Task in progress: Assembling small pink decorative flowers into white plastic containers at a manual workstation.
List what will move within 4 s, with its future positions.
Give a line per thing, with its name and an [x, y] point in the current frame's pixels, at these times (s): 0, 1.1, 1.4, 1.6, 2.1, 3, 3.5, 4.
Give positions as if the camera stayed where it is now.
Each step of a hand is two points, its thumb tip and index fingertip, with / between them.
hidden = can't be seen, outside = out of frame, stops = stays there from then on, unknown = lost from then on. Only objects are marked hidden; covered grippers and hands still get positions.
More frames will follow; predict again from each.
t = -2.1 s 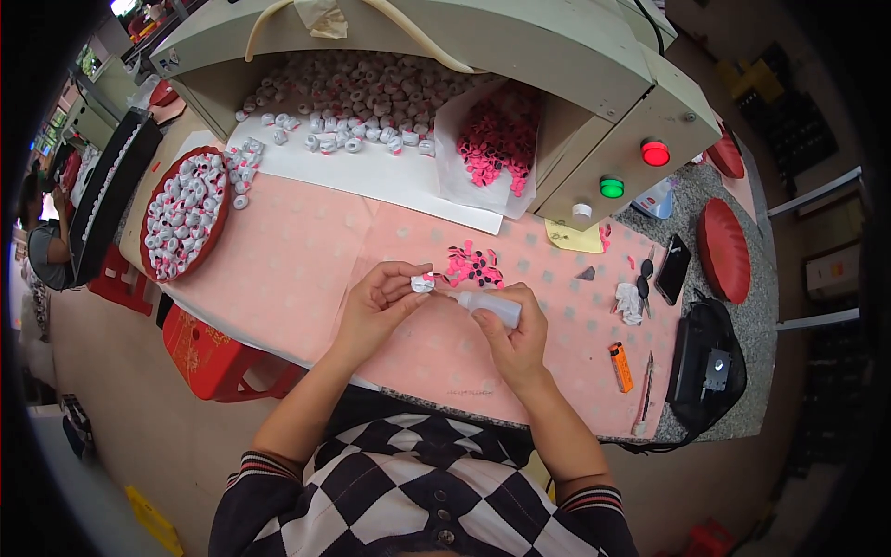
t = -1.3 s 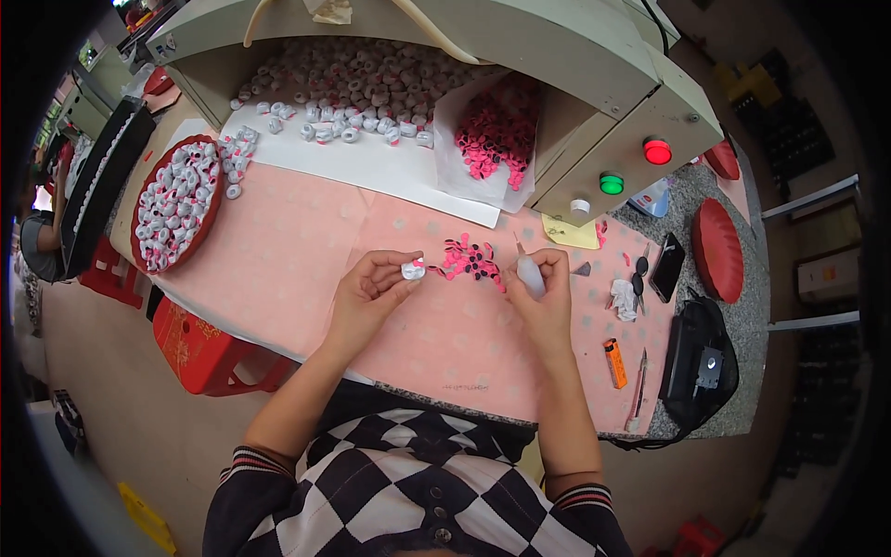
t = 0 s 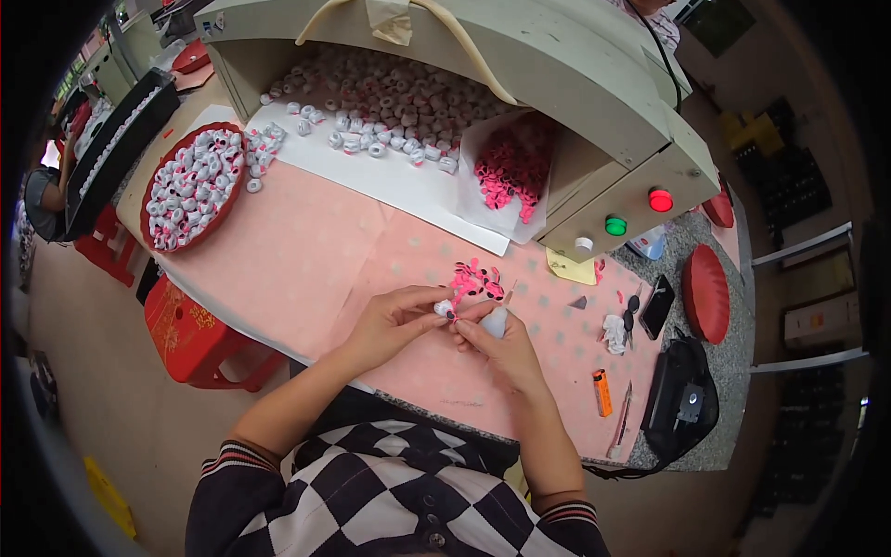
translucent glue bottle: [494, 322] [477, 325] [484, 323] [500, 323] [496, 311] [498, 318] stops
small white plastic piece: [444, 309] [440, 321] [440, 316] [302, 202] hidden hidden hidden hidden
pink and black decoration: [451, 316] [446, 323] [445, 320] [310, 205] hidden hidden hidden hidden
left hand: [437, 320]/[450, 292] [427, 324]/[442, 308] [424, 319]/[439, 300] [303, 216]/[298, 188] [352, 148]/[353, 132] [429, 305]/[433, 278] stops
right hand: [464, 323]/[464, 318] [440, 333]/[452, 317] [451, 324]/[452, 313] [477, 311]/[471, 303] [476, 317]/[488, 299] [489, 317]/[498, 311] [480, 320]/[492, 311] [476, 322]/[491, 311]

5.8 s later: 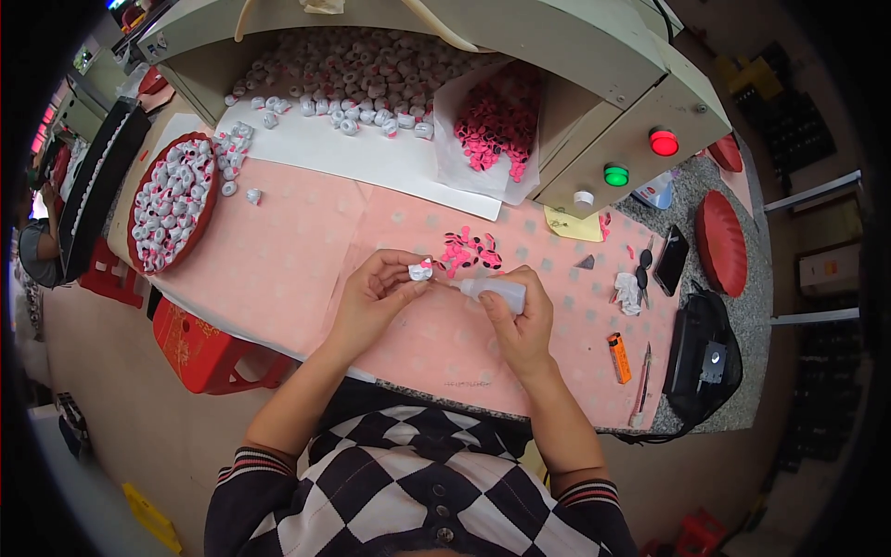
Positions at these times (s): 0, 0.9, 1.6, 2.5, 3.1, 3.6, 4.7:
translucent glue bottle: [494, 292] [510, 282] [484, 292] [484, 296] [487, 295] [474, 284] [487, 296]
small white plastic piece: [419, 272] [416, 274] [434, 289] [440, 289] [362, 242] hidden hidden
small white plastic piece: [253, 196] [253, 196] [253, 196] [253, 196] [253, 196] hidden [414, 277]
pink and black decoration: hidden hidden [438, 295] [448, 293] [373, 244] hidden hidden
left hand: [422, 285]/[419, 260] [416, 288]/[417, 259] [429, 301]/[437, 273] [428, 296]/[436, 280] [353, 255]/[355, 235] [272, 197]/[264, 169] [418, 291]/[429, 256]
right hand: [482, 293]/[494, 284] [485, 281]/[492, 277] [453, 303]/[452, 296] [447, 303]/[453, 283] [456, 294]/[448, 282] [459, 293]/[467, 278] [474, 297]/[485, 288]

